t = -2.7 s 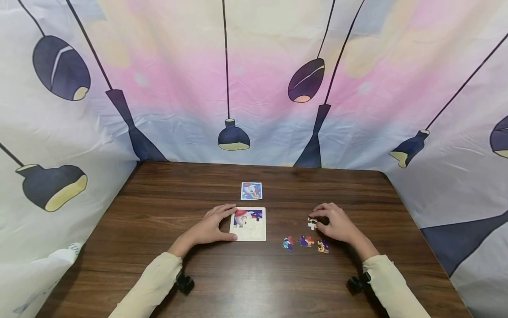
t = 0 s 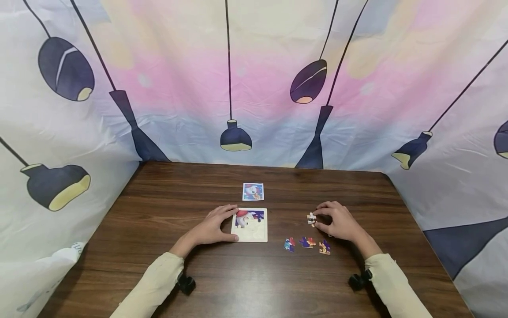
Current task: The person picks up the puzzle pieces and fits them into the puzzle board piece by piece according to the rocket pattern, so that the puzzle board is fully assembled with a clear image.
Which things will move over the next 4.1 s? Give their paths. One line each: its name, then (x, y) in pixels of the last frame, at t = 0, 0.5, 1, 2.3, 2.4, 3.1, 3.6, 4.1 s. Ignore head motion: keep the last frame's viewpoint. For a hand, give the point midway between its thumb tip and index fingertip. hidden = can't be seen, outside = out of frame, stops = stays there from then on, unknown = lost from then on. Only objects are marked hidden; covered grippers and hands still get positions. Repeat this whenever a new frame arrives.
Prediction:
white puzzle piece: (312, 219) (312, 219) (305, 213) (257, 215) (254, 217) (249, 222) stops
right hand: (308, 220) (307, 221) (301, 215) (253, 217) (250, 219) (245, 225) stops

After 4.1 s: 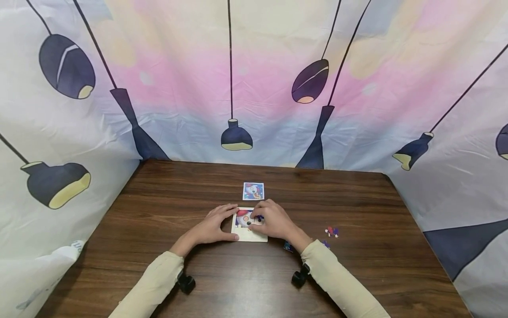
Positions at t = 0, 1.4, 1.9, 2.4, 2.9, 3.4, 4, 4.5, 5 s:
red and purple puzzle piece with white tab: (332, 231) (332, 231) (332, 231) (332, 231) (332, 232) (332, 232) (332, 230) (321, 224) (301, 221)
right hand: (243, 225) (300, 218) (325, 225) (334, 231) (332, 234) (331, 234) (330, 232) (318, 226) (299, 224)

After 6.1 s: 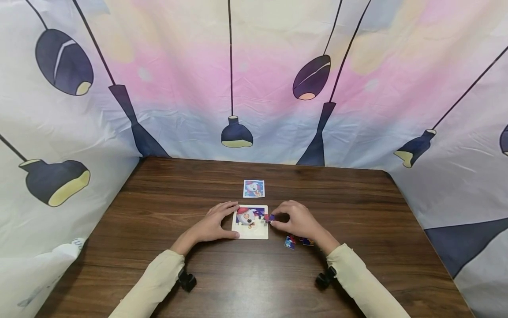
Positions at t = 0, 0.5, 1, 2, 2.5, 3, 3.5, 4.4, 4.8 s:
light blue and red puzzle piece: (291, 242) (291, 242) (291, 242) (291, 242) (291, 242) (291, 241) (290, 241) (291, 238) (283, 231)
right hand: (265, 221) (257, 222) (255, 221) (283, 224) (286, 240) (287, 247) (287, 243) (287, 242) (279, 234)

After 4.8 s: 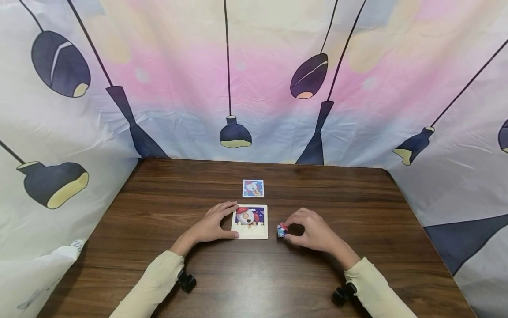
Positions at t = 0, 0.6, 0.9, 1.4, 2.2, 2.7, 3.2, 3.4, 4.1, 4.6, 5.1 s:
light blue and red puzzle piece: (282, 231) (264, 226) (253, 225) (244, 225) (240, 227) stops
right hand: (278, 234) (259, 228) (249, 226) (239, 227) (235, 226) (233, 229) (244, 220) (255, 217) (294, 223) (306, 234) (306, 238)

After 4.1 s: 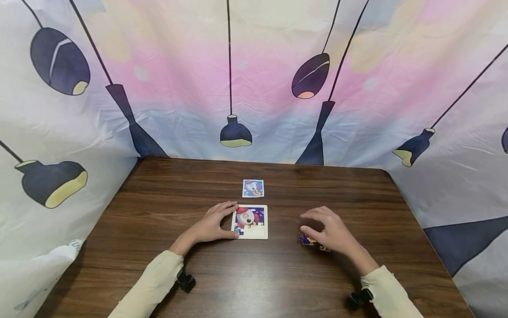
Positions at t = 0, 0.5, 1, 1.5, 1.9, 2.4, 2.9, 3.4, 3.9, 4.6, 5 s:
purple and orange puzzle piece: (308, 240) (308, 240) (308, 240) (308, 239) (308, 239) (309, 239) (303, 233) (291, 228) (277, 226) (256, 227) (252, 228)
right hand: (295, 224) (306, 235) (306, 238) (304, 241) (304, 243) (305, 243) (300, 235) (288, 231) (273, 229) (251, 229) (246, 231)

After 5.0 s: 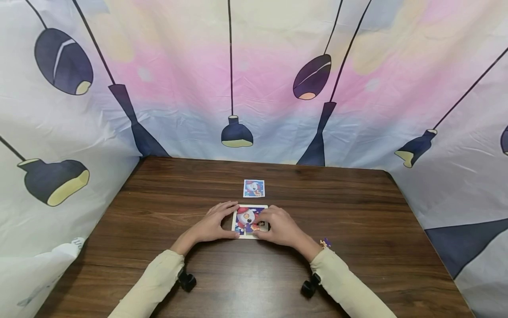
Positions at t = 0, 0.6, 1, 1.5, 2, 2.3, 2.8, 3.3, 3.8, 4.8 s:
right hand: (247, 231) (244, 232) (245, 232) (242, 232) (242, 230) (255, 225) (286, 225) (312, 234) (321, 244) (323, 250)

